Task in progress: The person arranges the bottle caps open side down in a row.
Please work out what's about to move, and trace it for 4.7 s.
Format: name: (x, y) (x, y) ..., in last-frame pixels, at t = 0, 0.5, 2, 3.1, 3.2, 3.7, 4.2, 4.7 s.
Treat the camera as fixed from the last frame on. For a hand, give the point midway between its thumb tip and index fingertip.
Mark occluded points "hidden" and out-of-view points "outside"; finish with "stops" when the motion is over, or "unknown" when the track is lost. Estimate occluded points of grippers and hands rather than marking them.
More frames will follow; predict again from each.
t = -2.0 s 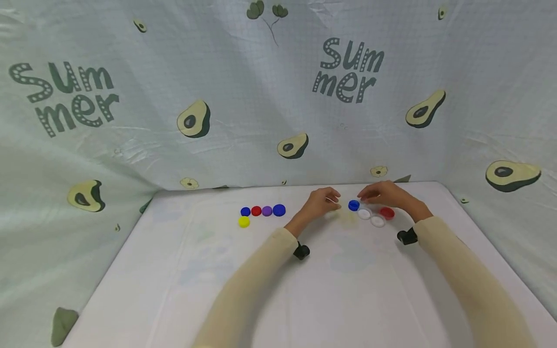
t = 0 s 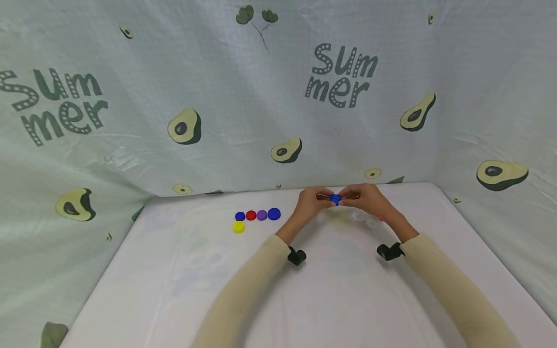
blue bottle cap: (335, 199) (331, 206) (323, 203) (311, 205) (311, 205) (297, 207) (279, 212) (263, 212)
left hand: (330, 199) (326, 205) (315, 202) (305, 205) (305, 204) (292, 208) (274, 213) (257, 213)
right hand: (336, 200) (332, 207) (323, 205) (311, 206) (310, 206) (296, 209) (278, 213) (260, 213)

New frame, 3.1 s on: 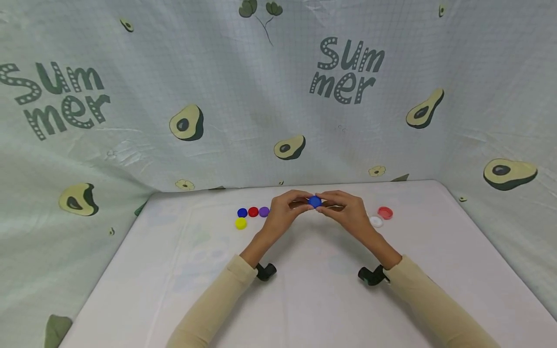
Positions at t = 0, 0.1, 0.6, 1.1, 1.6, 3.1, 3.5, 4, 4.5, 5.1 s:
blue bottle cap: (315, 202) (315, 202) (301, 204) (283, 209) (266, 209) (253, 216) (250, 220) stops
left hand: (309, 202) (308, 202) (295, 206) (277, 210) (260, 210) (248, 216) (245, 220) (246, 221) (246, 223) (248, 214)
right hand: (314, 204) (314, 203) (300, 206) (281, 210) (263, 210) (252, 216) (250, 221) (250, 221) (250, 222) (260, 220)

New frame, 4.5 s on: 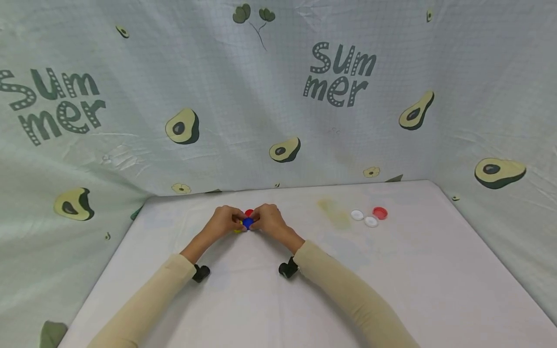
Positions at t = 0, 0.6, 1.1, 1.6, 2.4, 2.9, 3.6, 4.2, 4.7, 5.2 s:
white bottle cap: (357, 215) (357, 215) (357, 215) (357, 215) (357, 214) (357, 212) (356, 205) (346, 207) (339, 205) (339, 204)
left hand: (242, 225) (244, 216) (282, 210) (321, 204) (351, 213) (352, 213) (351, 206) (340, 207) (331, 204) (330, 205)
right hand: (246, 224) (256, 222) (306, 223) (350, 216) (358, 215) (357, 214) (355, 207) (345, 208) (340, 208) (340, 204)

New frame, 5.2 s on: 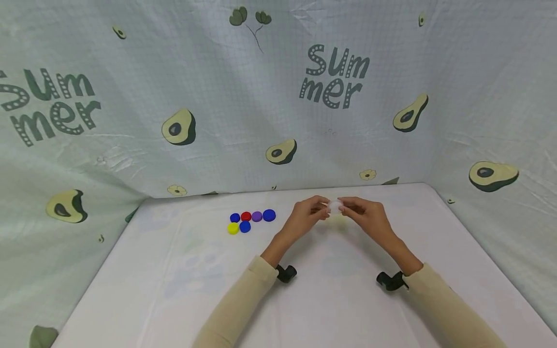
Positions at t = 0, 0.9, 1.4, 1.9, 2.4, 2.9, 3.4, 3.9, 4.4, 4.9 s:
white bottle cap: (335, 206) (322, 208) (304, 211) (286, 215) (269, 218) (258, 217) (255, 218) (255, 220) (257, 219) (258, 223)
left hand: (327, 207) (318, 210) (299, 213) (281, 216) (263, 219) (253, 219) (250, 221) (250, 222) (251, 220) (253, 224)
right hand: (337, 206) (322, 211) (303, 214) (284, 216) (267, 220) (258, 218) (254, 219) stops

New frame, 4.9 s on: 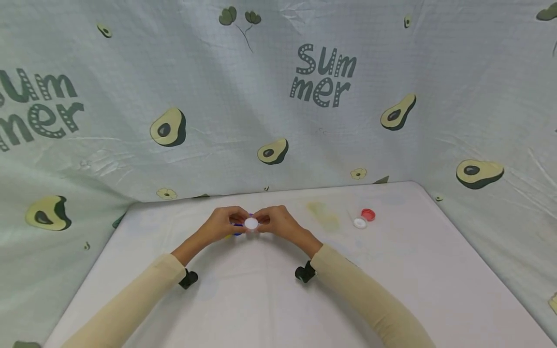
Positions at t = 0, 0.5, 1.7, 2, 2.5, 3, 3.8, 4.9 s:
left hand: (246, 225) (246, 224) (245, 228) (245, 227) (252, 224) (310, 218) (353, 214) (360, 215)
right hand: (249, 224) (249, 224) (249, 228) (249, 230) (275, 223) (348, 216) (367, 219) (365, 217)

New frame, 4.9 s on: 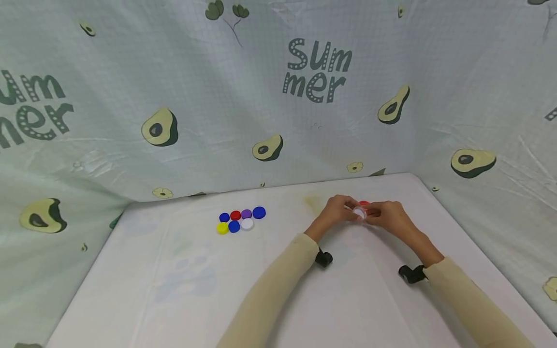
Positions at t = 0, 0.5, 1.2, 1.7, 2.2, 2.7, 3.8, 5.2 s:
white bottle cap: (359, 213) (359, 209) (354, 207) (345, 207) (333, 206) (326, 205) (298, 212) (271, 215)
left hand: (357, 212) (356, 209) (349, 206) (340, 207) (326, 205) (318, 199) (293, 213) (266, 216)
right hand: (361, 214) (360, 211) (355, 208) (346, 210) (334, 209) (327, 206) (299, 213) (270, 216)

